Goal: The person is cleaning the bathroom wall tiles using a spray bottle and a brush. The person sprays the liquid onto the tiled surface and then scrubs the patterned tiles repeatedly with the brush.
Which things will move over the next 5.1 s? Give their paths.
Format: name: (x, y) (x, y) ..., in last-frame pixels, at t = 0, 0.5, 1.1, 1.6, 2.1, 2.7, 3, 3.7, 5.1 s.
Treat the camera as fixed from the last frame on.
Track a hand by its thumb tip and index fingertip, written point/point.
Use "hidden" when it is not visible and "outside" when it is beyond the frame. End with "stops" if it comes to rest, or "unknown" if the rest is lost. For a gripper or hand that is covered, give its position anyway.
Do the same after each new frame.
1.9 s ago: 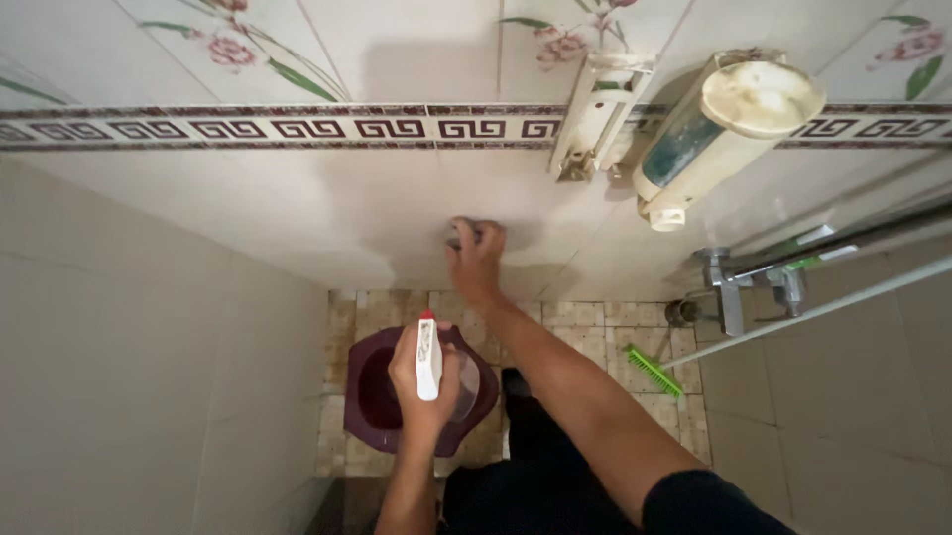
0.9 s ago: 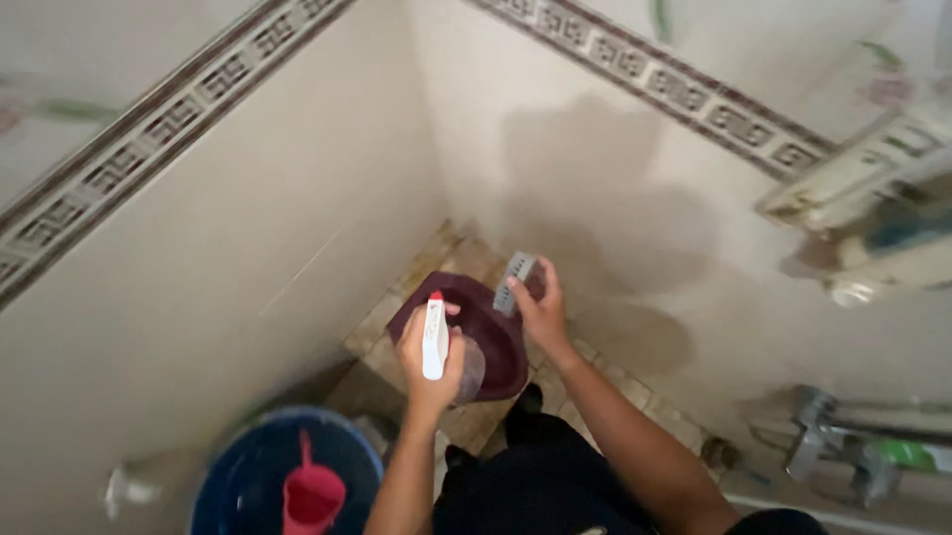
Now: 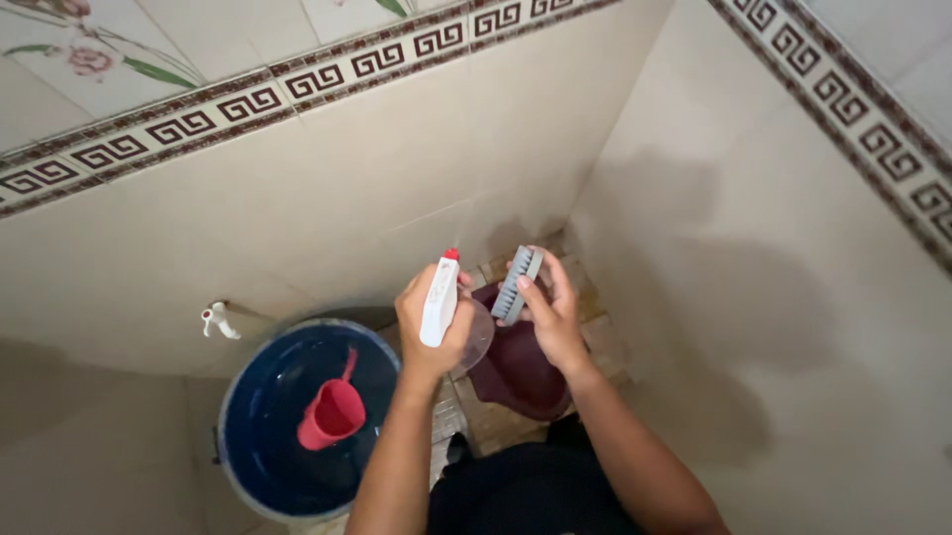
white spray bottle with red nozzle: (442, 303) (402, 251) (313, 179) (317, 180) (304, 174) (302, 165) (306, 159) (335, 161) (361, 148)
gray scrub brush: (516, 285) (489, 223) outside outside (422, 99) (389, 3) (457, 78) (494, 105) outside
left hand: (461, 299)/(463, 280) (422, 246)/(421, 218) (333, 174)/(332, 147) (336, 177)/(337, 148) (326, 171)/(327, 141) (324, 163)/(320, 130) (325, 157)/(323, 125) (355, 161)/(356, 131) (380, 146)/(381, 116)
right hand: (522, 279)/(528, 249) (489, 221)/(506, 189) outside (445, 14)/outside (405, 106)/(428, 78) (370, 30)/outside (459, 71)/(497, 63) (515, 63)/(524, 78) outside

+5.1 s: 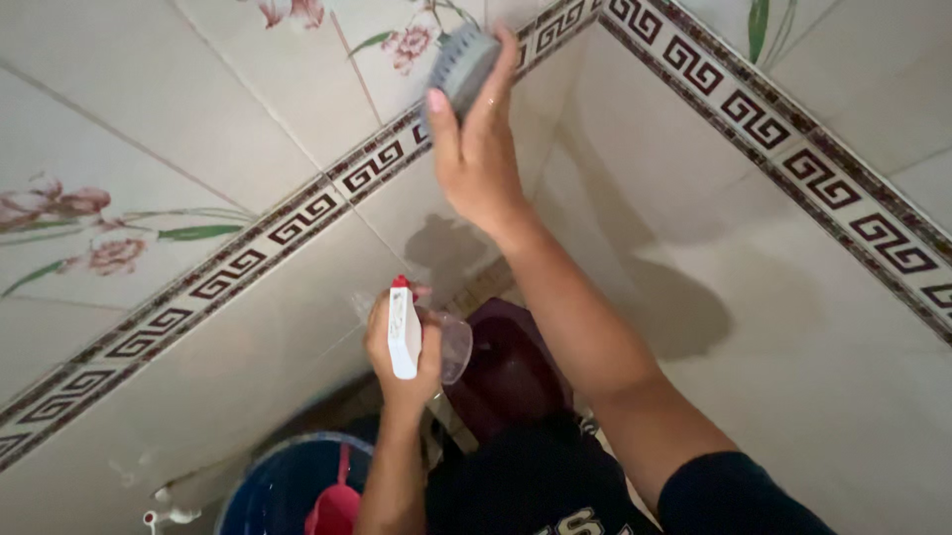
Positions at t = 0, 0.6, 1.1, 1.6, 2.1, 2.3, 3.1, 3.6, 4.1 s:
white spray bottle with red nozzle: (406, 333) (389, 341) (395, 340) (384, 350) (371, 358) (372, 360) (375, 365) (381, 358) (382, 349)
gray scrub brush: (463, 70) (476, 199) (411, 151) (452, 174) (426, 217) (439, 244) (454, 242) (403, 97) (452, 243)
left hand: (423, 321)/(418, 294) (409, 329)/(402, 301) (414, 331)/(408, 302) (400, 338)/(390, 310) (387, 344)/(377, 319) (387, 349)/(377, 323) (390, 350)/(380, 326) (397, 345)/(389, 321) (398, 334)/(386, 307)
right hand: (444, 103)/(506, 42) (480, 180)/(500, 179) (389, 180)/(439, 119) (431, 191)/(479, 148) (427, 242)/(415, 218) (441, 264)/(425, 246) (451, 260)/(443, 235) (391, 135)/(396, 86) (442, 265)/(445, 233)

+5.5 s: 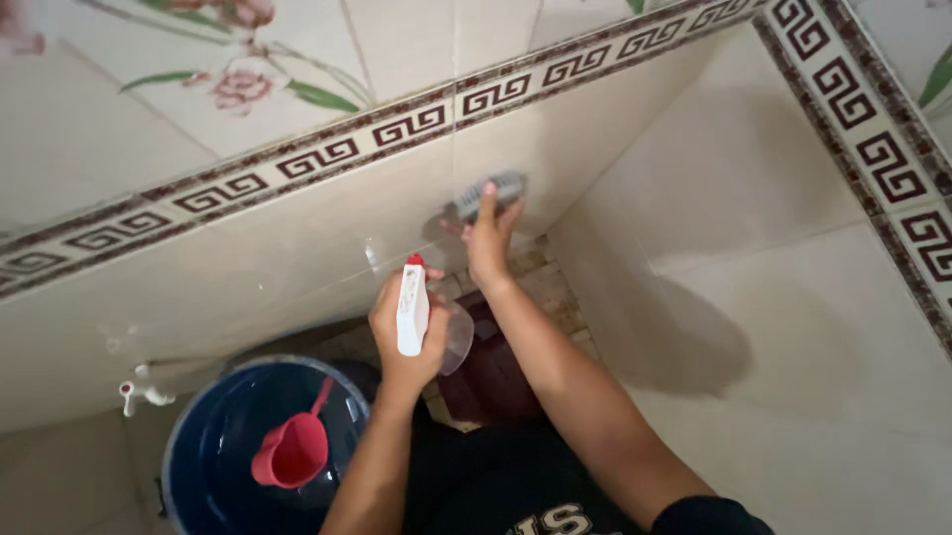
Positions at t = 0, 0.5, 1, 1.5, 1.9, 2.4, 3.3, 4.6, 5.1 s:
white spray bottle with red nozzle: (414, 311) (426, 306) (414, 351) (441, 358) (480, 346) (497, 352) (449, 315) (472, 270) (443, 291)
gray scrub brush: (489, 196) (484, 102) (491, 221) (503, 261) (549, 278) (568, 288) (561, 147) (564, 120) (481, 208)
left hand: (436, 305)/(431, 272) (444, 302)/(444, 272) (433, 341)/(430, 312) (461, 348)/(458, 326) (500, 339)/(495, 329) (515, 352)/(514, 331) (468, 312)/(465, 286) (489, 265)/(487, 240) (461, 282)/(457, 260)
right hand: (489, 184)/(515, 185) (473, 109)/(502, 86) (482, 204)/(490, 205) (511, 258)/(517, 241) (553, 277)/(560, 257) (571, 289)/(581, 267) (556, 149)/(588, 148) (539, 130)/(591, 107) (477, 219)/(455, 215)

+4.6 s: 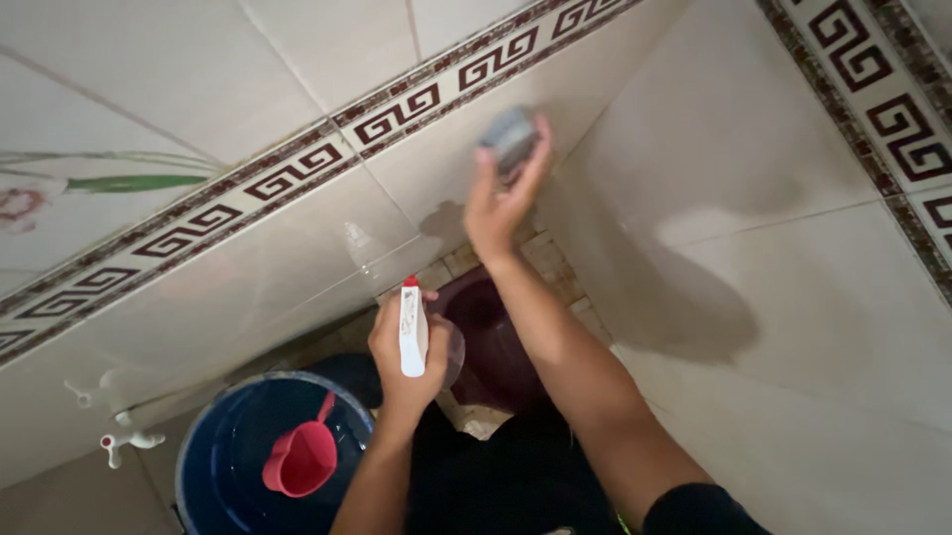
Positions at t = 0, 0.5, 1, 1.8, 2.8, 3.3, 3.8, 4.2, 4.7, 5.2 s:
white spray bottle with red nozzle: (414, 331) (381, 358) (400, 342) (386, 361) (412, 363) (404, 368) (411, 362) (372, 368) (343, 415) (300, 447)
gray scrub brush: (509, 143) (433, 236) (445, 127) (429, 192) (489, 193) (495, 192) (446, 177) (361, 152) (419, 258) (359, 173)
left hand: (433, 321)/(427, 295) (402, 344)/(395, 321) (422, 332)/(412, 308) (407, 349)/(398, 324) (434, 352)/(426, 327) (423, 357)/(419, 327) (430, 349)/(429, 323) (400, 352)/(391, 321) (367, 396)/(356, 373) (325, 423)/(307, 397)
right hand: (482, 157)/(540, 126) (432, 248)/(405, 248) (438, 163)/(434, 141) (419, 216)/(422, 206) (476, 200)/(509, 186) (491, 191)/(504, 183) (424, 186)/(452, 157) (348, 199)/(360, 138) (419, 271)/(392, 258) (362, 209)/(344, 164)

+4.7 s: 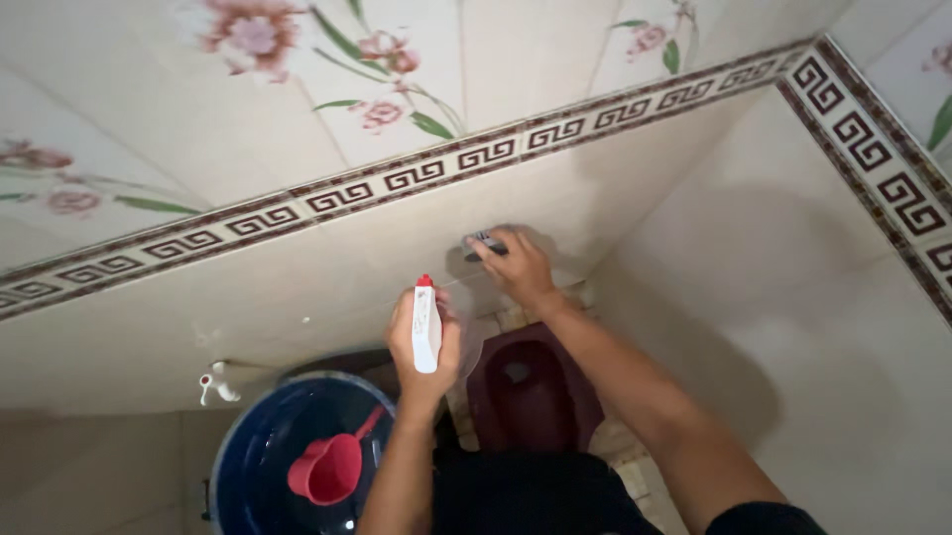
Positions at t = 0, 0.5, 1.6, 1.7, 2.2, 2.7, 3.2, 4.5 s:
white spray bottle with red nozzle: (427, 328) (395, 345) (377, 369) (379, 365) (408, 346) (427, 330) (413, 337) (373, 361)
gray scrub brush: (488, 245) (471, 148) (419, 276) (411, 261) (439, 242) (550, 70) (464, 258) (405, 198)
left hand: (445, 319)/(441, 299) (413, 333)/(405, 309) (396, 355)/(387, 333) (397, 351)/(389, 327) (423, 335)/(419, 311) (444, 322)/(437, 294) (429, 332)/(424, 306) (388, 351)/(382, 328)
right hand: (486, 258)/(468, 240) (465, 177)/(466, 136) (418, 281)/(394, 273) (409, 280)/(389, 261) (438, 265)/(419, 248) (519, 105)/(581, 52) (463, 273)/(442, 266) (384, 223)/(394, 190)

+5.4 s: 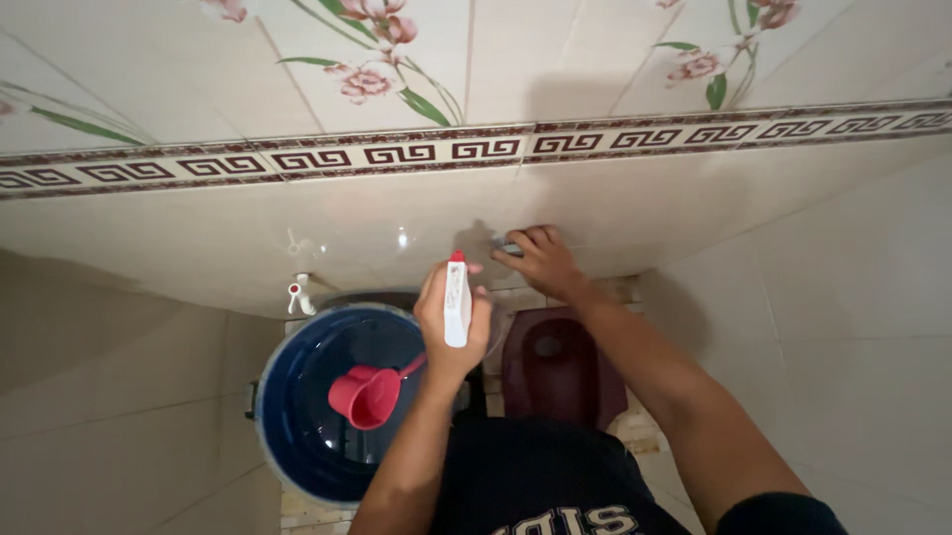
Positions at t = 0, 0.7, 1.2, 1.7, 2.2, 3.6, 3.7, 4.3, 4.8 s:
white spray bottle with red nozzle: (458, 303) (446, 311) (448, 314) (450, 318) (456, 319) (468, 329) (465, 332) (466, 326) (490, 327)
gray scrub brush: (512, 247) (549, 134) (514, 221) (478, 211) (490, 138) (478, 233) (479, 232) (509, 170) (538, 238)
left hand: (474, 291)/(471, 267) (463, 296)/(457, 275) (464, 302)/(459, 282) (467, 305)/(461, 283) (473, 307)/(466, 292) (481, 315)/(474, 298) (478, 317)/(472, 301) (481, 315)/(474, 297) (507, 321)/(502, 300)
right hand: (518, 261)/(495, 253) (517, 155)/(542, 124) (506, 236)/(494, 223) (481, 226)/(461, 218) (473, 160)/(481, 136) (480, 246)/(460, 238) (486, 244)/(465, 234) (494, 178)/(502, 160) (536, 244)/(555, 216)

